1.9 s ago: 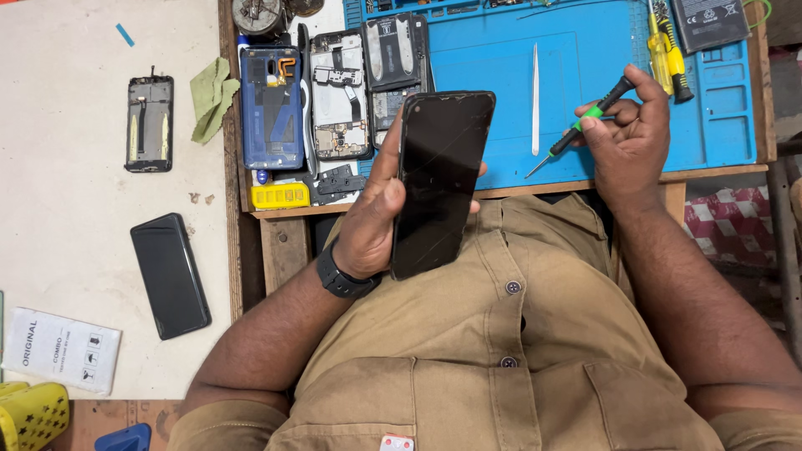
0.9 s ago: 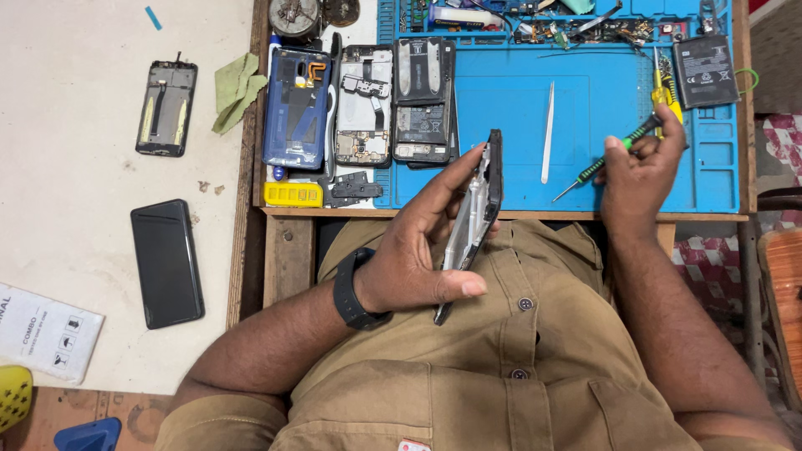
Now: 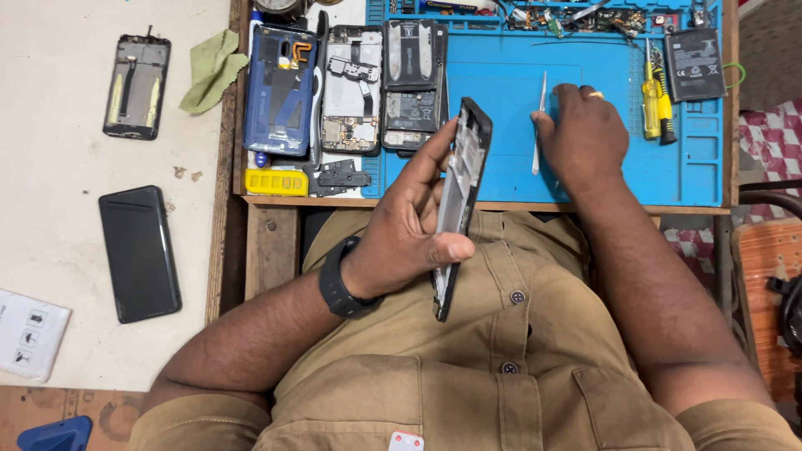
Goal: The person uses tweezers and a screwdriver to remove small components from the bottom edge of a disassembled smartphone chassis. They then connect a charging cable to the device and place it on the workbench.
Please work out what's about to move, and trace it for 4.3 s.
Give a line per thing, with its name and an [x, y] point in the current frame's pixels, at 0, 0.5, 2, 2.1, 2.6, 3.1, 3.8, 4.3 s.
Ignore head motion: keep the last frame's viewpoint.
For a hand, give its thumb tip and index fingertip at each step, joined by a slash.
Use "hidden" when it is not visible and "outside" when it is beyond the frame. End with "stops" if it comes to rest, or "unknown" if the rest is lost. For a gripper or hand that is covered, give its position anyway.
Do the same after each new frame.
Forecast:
smartphone chassis with cracked screen: [460, 200] [448, 201] [476, 269] [476, 270] [474, 277] [486, 281] [401, 207] [401, 215]
metal tweezers: [540, 123] [557, 119] hidden hidden hidden hidden [517, 139] [518, 129]
left hand: [467, 250]/[455, 122] [452, 227]/[443, 120] [457, 318]/[517, 194] [457, 321]/[516, 197] [462, 322]/[523, 200] [488, 335]/[532, 203] [362, 188]/[439, 164] [374, 219]/[430, 158]
right hand: [536, 119]/[556, 93] [557, 122]/[552, 102] [732, 291]/[676, 230] [732, 288]/[685, 232] [700, 239]/[661, 217] [685, 222]/[649, 216] [508, 162]/[527, 160] [628, 122]/[658, 99]

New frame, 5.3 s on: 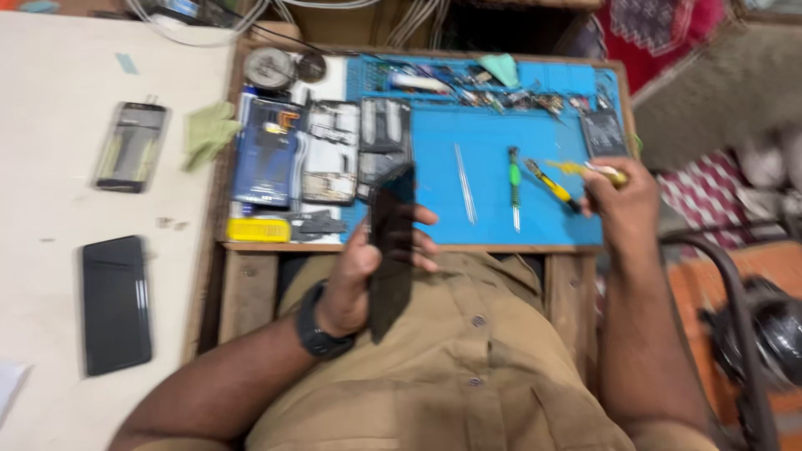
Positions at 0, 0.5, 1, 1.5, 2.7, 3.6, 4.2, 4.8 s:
translucent yellow screwdriver: [589, 172] [604, 142] [639, 127] [627, 130] [647, 142] [640, 128] [652, 121] [621, 162]
left hand: [367, 251]/[414, 206] [362, 243]/[408, 191] [362, 240]/[407, 190] [363, 236]/[410, 189] [382, 243]/[424, 199] [379, 242]/[419, 198] [378, 243]/[420, 199] [374, 239]/[423, 191]
right hand: [589, 174]/[593, 163] [613, 142]/[624, 138] [653, 119]/[656, 113] [669, 126]/[644, 115] [671, 132]/[669, 134] [646, 119]/[657, 114] [654, 109]/[666, 106] [669, 161]/[642, 152]

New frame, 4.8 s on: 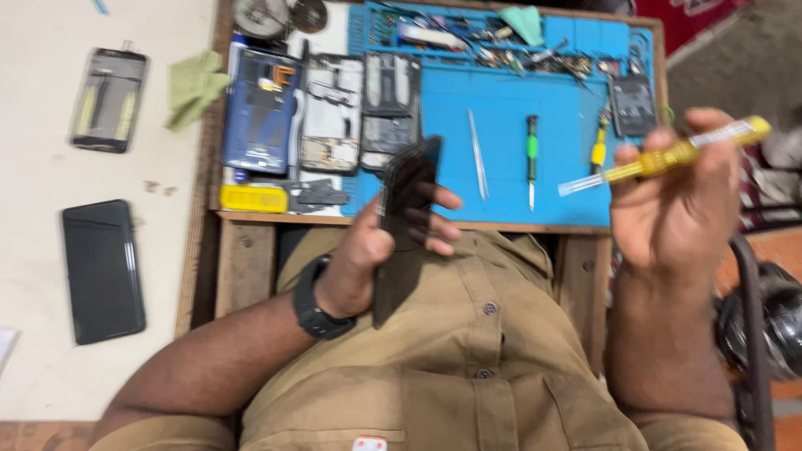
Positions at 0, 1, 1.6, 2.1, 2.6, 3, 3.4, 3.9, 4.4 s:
smartphone chassis with cracked screen: [405, 228] [432, 256] [441, 258] [435, 251] [385, 232] [387, 208] [469, 168] [495, 156] [485, 141]
metal tweezers: [479, 154] [479, 154] [479, 154] [479, 154] [479, 154] [479, 154] [518, 131] [543, 110] [570, 88]
translucent yellow screwdriver: [670, 155] [669, 255] [669, 187] [643, 148] [529, 117] [517, 124] [560, 147] stops
left hand: [379, 236]/[436, 177] [441, 307]/[461, 180] [459, 306]/[461, 186] [456, 295]/[455, 181] [393, 218]/[409, 153] [379, 150]/[395, 144] [491, 128]/[456, 109] [518, 130]/[454, 81] [508, 128]/[457, 54]
right hand: [725, 157]/[692, 144] [732, 326]/[751, 216] [721, 175]/[719, 116] [669, 142]/[670, 103] [511, 117]/[529, 102] [499, 123]/[526, 106] [502, 161]/[508, 136] [532, 143]/[539, 116] [545, 107]/[549, 100]

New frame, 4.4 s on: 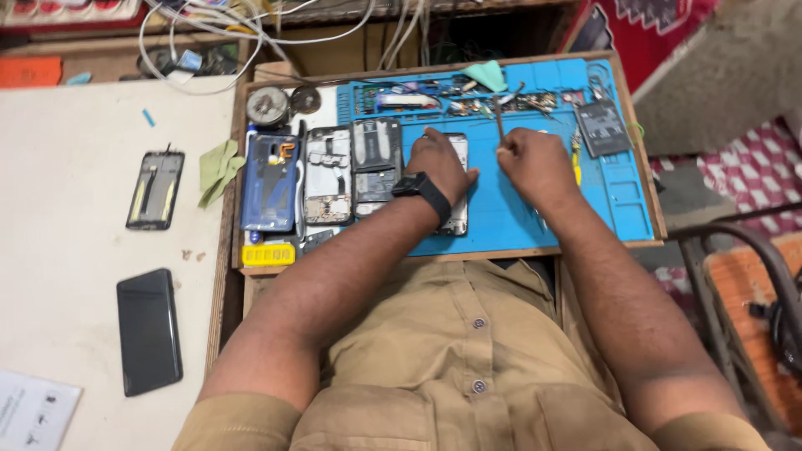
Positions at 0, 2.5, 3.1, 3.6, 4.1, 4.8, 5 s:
smartphone chassis with cracked screen: [452, 185] [446, 214] stops
left hand: [478, 174]/[424, 127] [292, 115]/[277, 108] [288, 113]/[271, 99] stops
right hand: [499, 151]/[502, 145] outside outside outside outside outside outside

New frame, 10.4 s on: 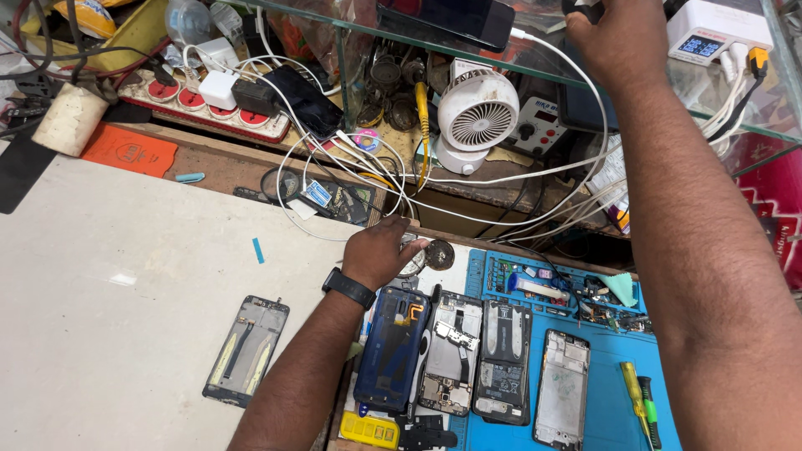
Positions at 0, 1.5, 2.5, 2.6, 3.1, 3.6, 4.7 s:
metal tweezers: hidden [406, 235] hidden hidden [408, 413] [412, 414] [408, 406]
black computer mouse: [583, 9] [588, 28] hidden hidden hidden hidden hidden
left hand: [426, 243]/[405, 221] [422, 237]/[406, 223] [435, 343]/[409, 316] [432, 377]/[404, 349] [424, 418]/[405, 399] [427, 419]/[411, 396] [425, 413]/[403, 398]
right hand: [574, 24]/[593, 12] [566, 109]/[622, 46] [792, 402]/[775, 407] [787, 401]/[774, 413] [768, 395]/[755, 401] [765, 400]/[752, 399] [775, 408]/[751, 407]

